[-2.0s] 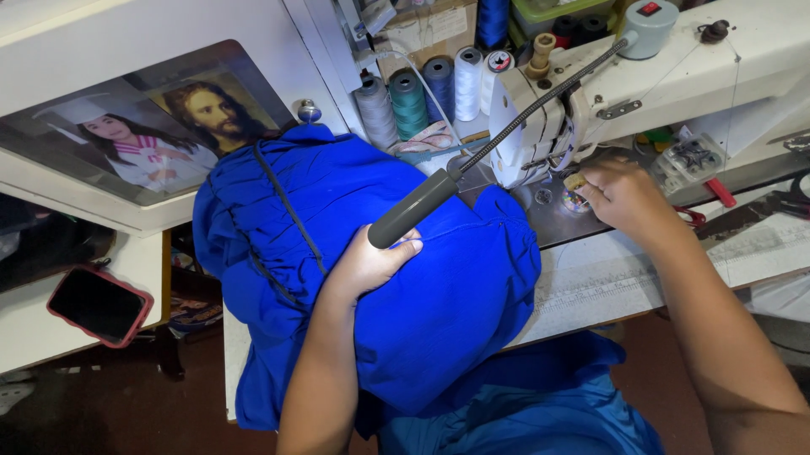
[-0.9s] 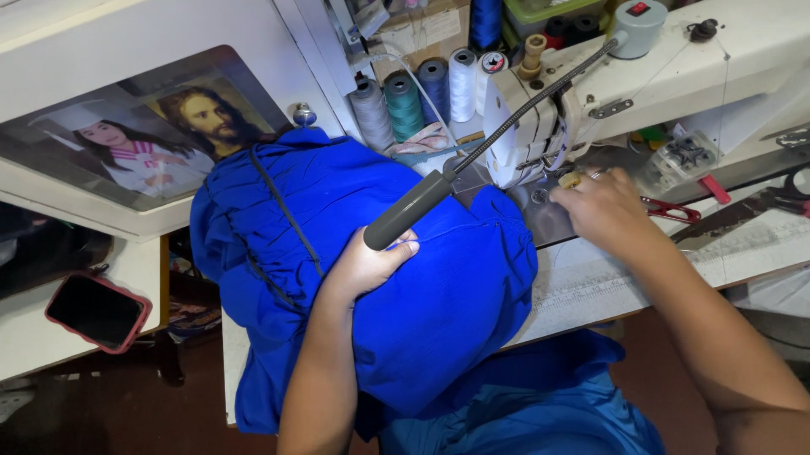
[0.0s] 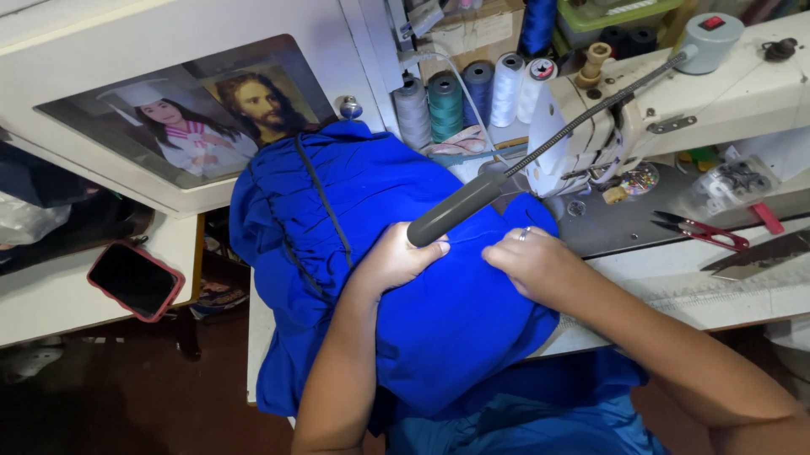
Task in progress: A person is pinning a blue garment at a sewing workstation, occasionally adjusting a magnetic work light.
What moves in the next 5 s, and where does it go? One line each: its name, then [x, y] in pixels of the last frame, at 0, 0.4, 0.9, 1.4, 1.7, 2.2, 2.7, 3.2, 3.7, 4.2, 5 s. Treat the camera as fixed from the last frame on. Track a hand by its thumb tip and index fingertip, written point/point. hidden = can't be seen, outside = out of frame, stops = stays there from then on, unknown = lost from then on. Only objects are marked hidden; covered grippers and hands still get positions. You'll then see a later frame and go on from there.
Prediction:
ball-head sewing pin: hidden [507, 264] hidden hidden hidden [461, 252] [462, 253] [458, 253] hidden hidden [452, 251]
right hand: [496, 264]/[487, 260] [528, 256]/[520, 256] [471, 261]/[478, 257] [471, 243]/[465, 237] [478, 233]/[473, 234] [466, 249]/[479, 247] [466, 252]/[480, 250] [461, 252]/[477, 250] [458, 258]/[470, 254] [462, 254]/[478, 255] [458, 252]/[472, 251]

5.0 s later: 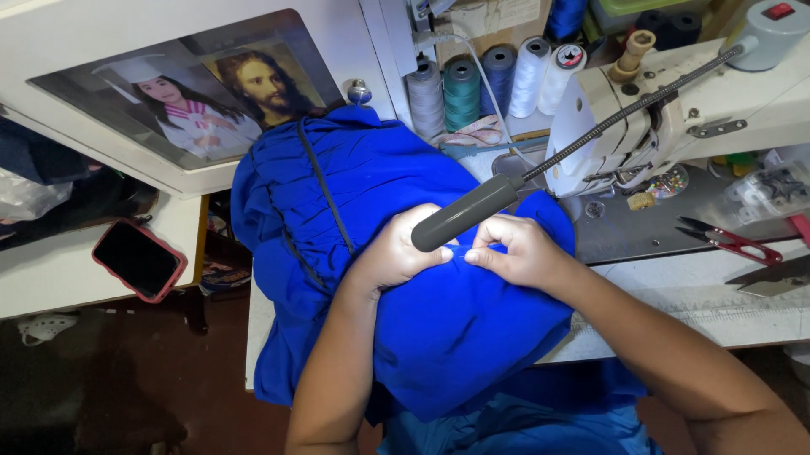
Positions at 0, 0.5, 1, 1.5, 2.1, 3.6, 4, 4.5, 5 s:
ball-head sewing pin: [459, 252] [467, 279] stops
left hand: [458, 255]/[463, 228] [449, 253]/[452, 223] [439, 381]/[432, 326] [566, 363]/[552, 348] [496, 413]/[480, 383] [138, 415]/[151, 418] outside/[356, 438] outside [362, 381]/[353, 366]
right hand: [465, 254]/[480, 253] [474, 250]/[467, 239] [468, 241]/[469, 235] [465, 245]/[467, 242] [468, 243]/[470, 240] [470, 243]/[472, 239] [472, 256]/[471, 247] [468, 259]/[466, 247] [475, 263]/[470, 252]

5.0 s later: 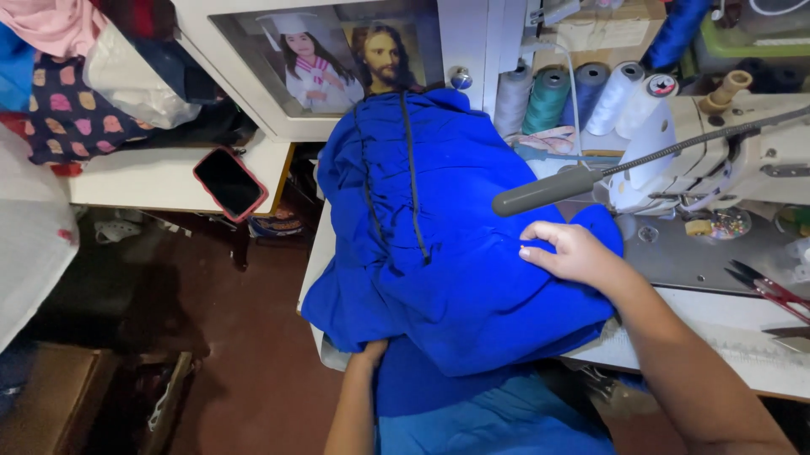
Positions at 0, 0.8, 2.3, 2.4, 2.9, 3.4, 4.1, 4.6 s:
blue garment: [449, 234] [458, 231] [437, 245] [439, 246] [429, 231] [452, 232] [453, 223] [444, 231]
gray gooseneck work light: [545, 190] [545, 190] [545, 190] [555, 188] [582, 197] [562, 204] stops
left hand: [394, 331]/[385, 320] [439, 299]/[426, 254] [556, 231]/[551, 172] [543, 190]/[556, 165] [562, 192]/[572, 183] [456, 264]/[454, 238] [511, 309]/[463, 277] [396, 286]/[408, 274]
right hand: [522, 250]/[520, 240] [558, 283]/[566, 271] [503, 276]/[506, 261] [508, 276]/[507, 261] [518, 271]/[519, 268] [548, 253]/[546, 250] [568, 304]/[555, 295] [525, 236]/[516, 234]

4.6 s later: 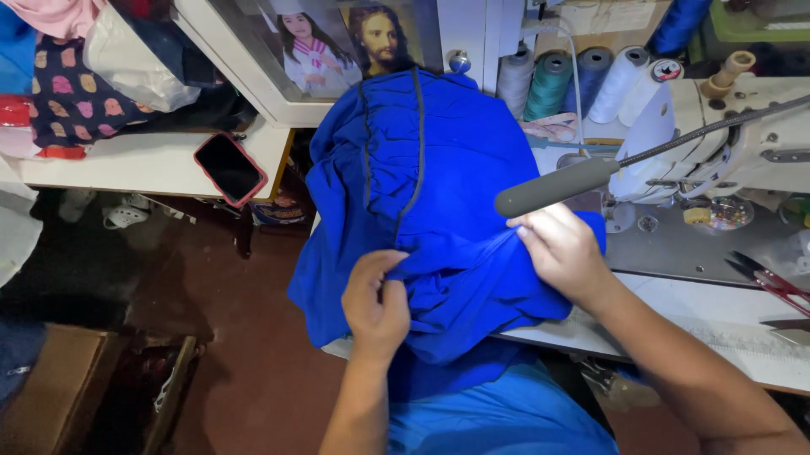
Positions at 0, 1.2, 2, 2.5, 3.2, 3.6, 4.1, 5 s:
left hand: [389, 269]/[400, 257] [454, 277]/[452, 249] [438, 285]/[441, 267] [438, 252]/[436, 251] [435, 246]/[448, 236] [436, 245]/[448, 226] [443, 247]/[441, 225] [443, 252]/[443, 230]
right hand: [518, 221]/[510, 219] [530, 222]/[523, 223] [527, 224]/[518, 224] [533, 222]/[524, 222] [529, 232]/[528, 205] [490, 239]/[489, 233] [493, 246]/[493, 241] [753, 224]/[734, 212]

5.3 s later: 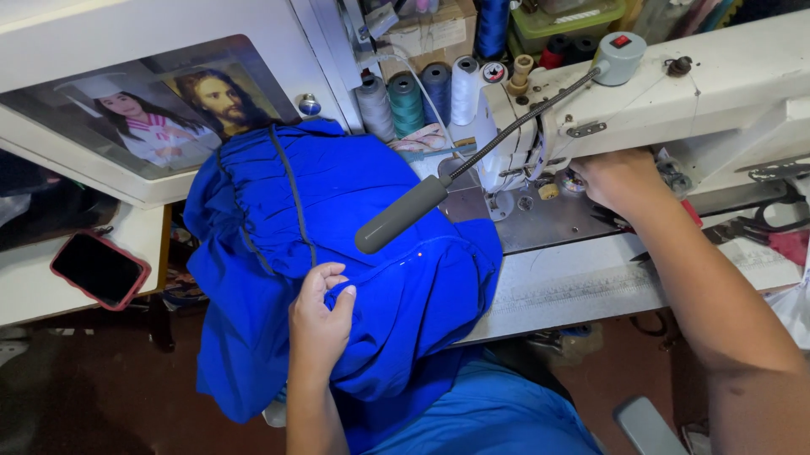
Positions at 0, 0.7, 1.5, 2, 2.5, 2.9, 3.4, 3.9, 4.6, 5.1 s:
blue garment: [339, 265] [339, 264] [339, 262] [340, 262] [338, 262] [338, 263] [336, 260] [327, 263] [318, 262] [320, 257]
ball-head sewing pin: hidden hidden hidden hidden hidden hidden hidden [383, 304] [289, 311] [310, 299]
left hand: [347, 289]/[342, 268] [348, 288]/[343, 268] [346, 288]/[342, 268] [346, 290]/[342, 270] [345, 288]/[341, 269] [344, 289]/[341, 270] [343, 290]/[339, 269] [341, 288]/[336, 268] [335, 288]/[334, 279] [332, 292]/[332, 282]
right hand: [597, 170]/[582, 165] [578, 170]/[579, 162] [581, 177]/[578, 179] [578, 161]/[582, 150] [585, 154]/[584, 148] [580, 165]/[583, 154] [585, 168]/[581, 165] [435, 271]/[424, 278] [368, 268]/[381, 270] [370, 282]/[384, 279]

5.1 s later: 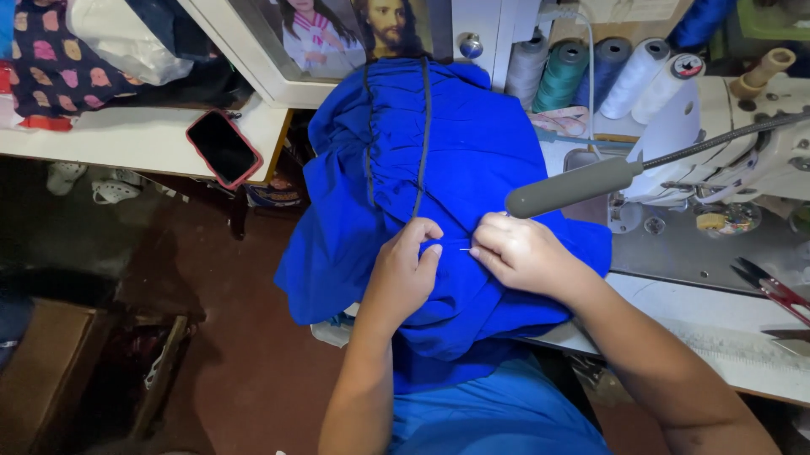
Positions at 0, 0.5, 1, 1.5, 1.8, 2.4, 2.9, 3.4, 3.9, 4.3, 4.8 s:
ball-head sewing pin: [466, 249] [466, 248] [465, 250] [464, 253] [465, 256] [467, 262] [469, 268] [437, 279] stops
left hand: [436, 246]/[439, 237] [440, 249]/[444, 238] [445, 249]/[445, 239] [451, 251]/[444, 237] [456, 255]/[451, 239] [454, 263]/[453, 238] [455, 262]/[443, 234] [446, 262]/[435, 236] [422, 275]/[413, 253] [381, 259]/[377, 238] [546, 293]/[577, 251]
right hand: [470, 250]/[485, 253] [472, 249]/[488, 252] [468, 254]/[483, 259] [471, 255]/[486, 258] [470, 253]/[491, 259] [471, 264]/[487, 268] [474, 270]/[473, 269] [474, 260]/[470, 247] [496, 255]/[489, 242] [579, 243]/[560, 225] [588, 293]/[581, 267]

